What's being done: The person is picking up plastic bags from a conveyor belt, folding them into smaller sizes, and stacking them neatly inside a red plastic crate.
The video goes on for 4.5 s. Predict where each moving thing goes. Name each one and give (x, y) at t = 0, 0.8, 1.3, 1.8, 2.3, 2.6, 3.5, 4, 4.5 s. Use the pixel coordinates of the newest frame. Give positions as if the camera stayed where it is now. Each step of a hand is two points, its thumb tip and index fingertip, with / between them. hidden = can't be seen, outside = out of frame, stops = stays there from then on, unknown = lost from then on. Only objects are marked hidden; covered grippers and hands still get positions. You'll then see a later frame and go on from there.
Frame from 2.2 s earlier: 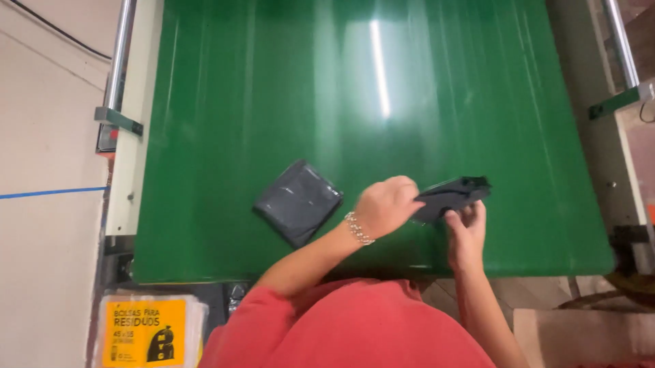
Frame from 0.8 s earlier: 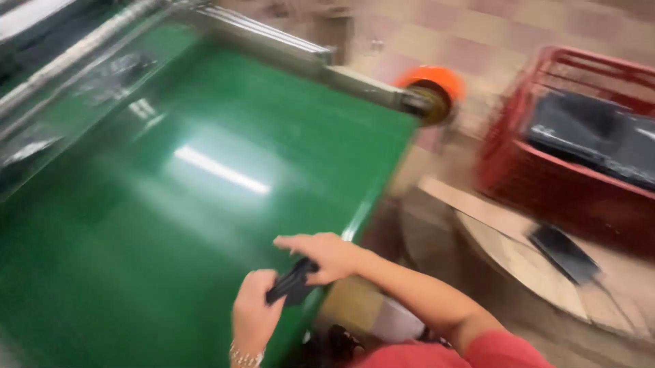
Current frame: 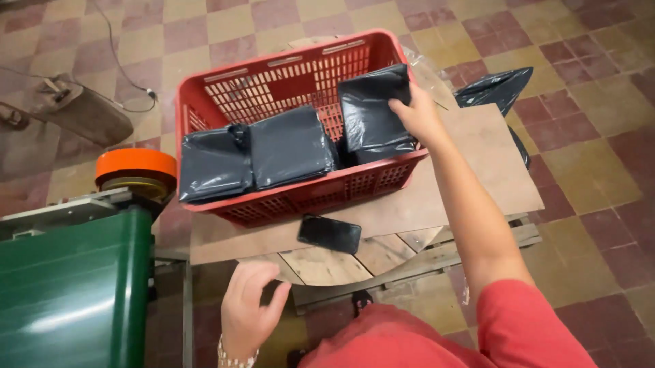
folded black plastic bag: (375, 112) (375, 143) (384, 140) (359, 131) hidden hidden hidden hidden hidden
folded black plastic bag: (375, 121) (374, 149) hidden hidden hidden hidden hidden hidden hidden
left hand: (286, 281)/(276, 272) (301, 261)/(297, 258) (276, 282)/(270, 288) unknown
right hand: (392, 104)/(391, 89) (394, 122)/(391, 114) (376, 153)/(364, 127) (359, 129)/(354, 118) unknown

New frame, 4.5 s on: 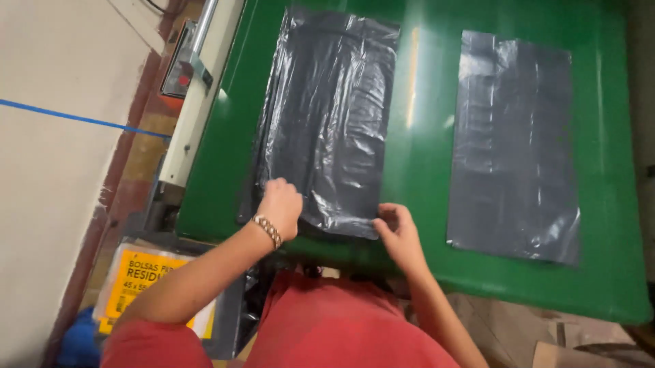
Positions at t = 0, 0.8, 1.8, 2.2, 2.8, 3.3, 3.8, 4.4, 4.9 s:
black plastic bag: (327, 128) (299, 137) (323, 163) (341, 129) (338, 123) (336, 125) (336, 136) (328, 145) (329, 150)
left hand: (296, 220)/(291, 204) (328, 240)/(314, 196) (271, 241)/(274, 238) (294, 152)/(310, 165) (282, 153)/(271, 145) (354, 147)/(349, 117) (282, 100)/(310, 113) (280, 134)/(272, 112) (324, 161)/(314, 125)
right hand: (376, 222)/(381, 210) (355, 210)/(375, 201) (385, 295)/(378, 257) (377, 204)/(390, 199) (368, 89)/(368, 83) (372, 108)/(384, 87) (378, 119)/(381, 112) (375, 180)/(370, 172) (321, 156)/(341, 123)

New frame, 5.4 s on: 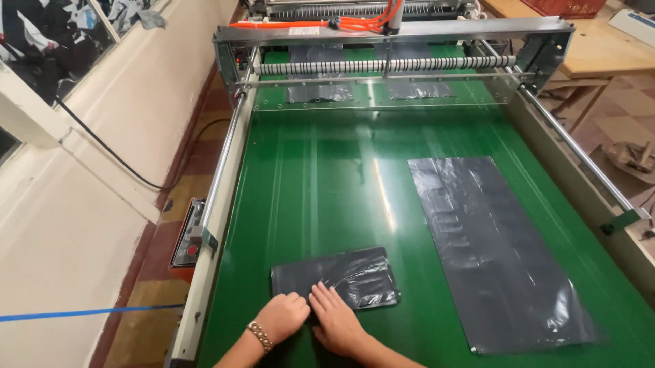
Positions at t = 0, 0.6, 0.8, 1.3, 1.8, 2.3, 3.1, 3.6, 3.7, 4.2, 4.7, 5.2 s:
black plastic bag: (334, 281) (360, 300) (361, 298) (337, 301) stops
black plastic bag: (493, 248) (493, 248) (493, 248) (472, 249) (482, 246) (489, 287) (452, 259) (456, 257) (457, 258) (461, 285) (466, 283) (485, 306)
left hand: (303, 317)/(302, 318) (335, 292)/(326, 295) (338, 286)/(328, 290) (449, 328)/(440, 312) (523, 360)/(505, 321) (471, 367)/(468, 360) (411, 215)/(405, 217) (475, 248)/(469, 244) (450, 237)/(453, 239) (410, 261)/(399, 251) (436, 298)/(436, 304) (485, 288)/(487, 302)
right hand: (316, 331)/(310, 298) (375, 314)/(372, 312) (378, 310)/(376, 310) (557, 313)/(596, 322) (571, 299)/(580, 292) (610, 357)/(587, 343) (493, 222)/(503, 210) (484, 217)/(485, 211) (493, 222)/(492, 214) (528, 303)/(525, 299) (507, 322)/(501, 294) (508, 339)/(487, 330)

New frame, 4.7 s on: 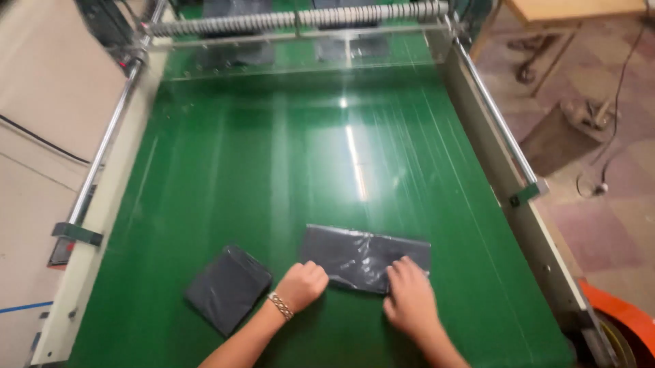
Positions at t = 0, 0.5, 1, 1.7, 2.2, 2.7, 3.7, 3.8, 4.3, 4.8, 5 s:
black plastic bag: (228, 289) (228, 289) (228, 289) (228, 289) (229, 290) (229, 311) outside outside hidden hidden hidden
black plastic bag: (364, 260) (380, 282) (401, 270) (301, 290) (238, 280) (234, 302) outside outside outside outside outside
left hand: (320, 281)/(319, 287) (374, 267)/(375, 280) (379, 250)/(371, 251) (275, 280)/(266, 275) (225, 261)/(212, 254) (233, 285)/(221, 278) outside outside outside outside outside
right hand: (390, 300)/(386, 273) (380, 320)/(363, 311) (417, 284)/(403, 282) (321, 290)/(326, 267) (252, 275)/(263, 267) (238, 295)/(256, 258) outside outside outside outside outside

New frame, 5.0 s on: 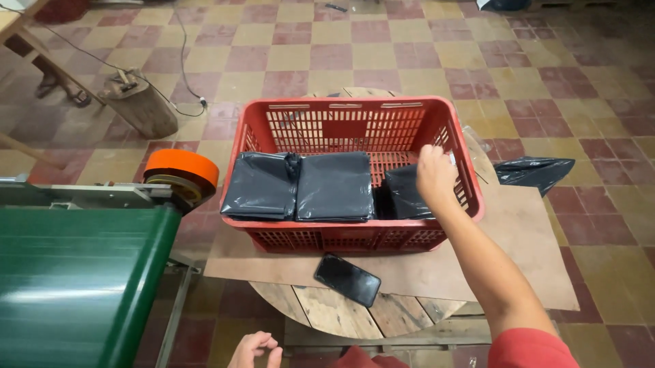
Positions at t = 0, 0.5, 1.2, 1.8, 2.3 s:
right hand: (427, 166)/(426, 160) (411, 191)/(411, 173) outside outside outside

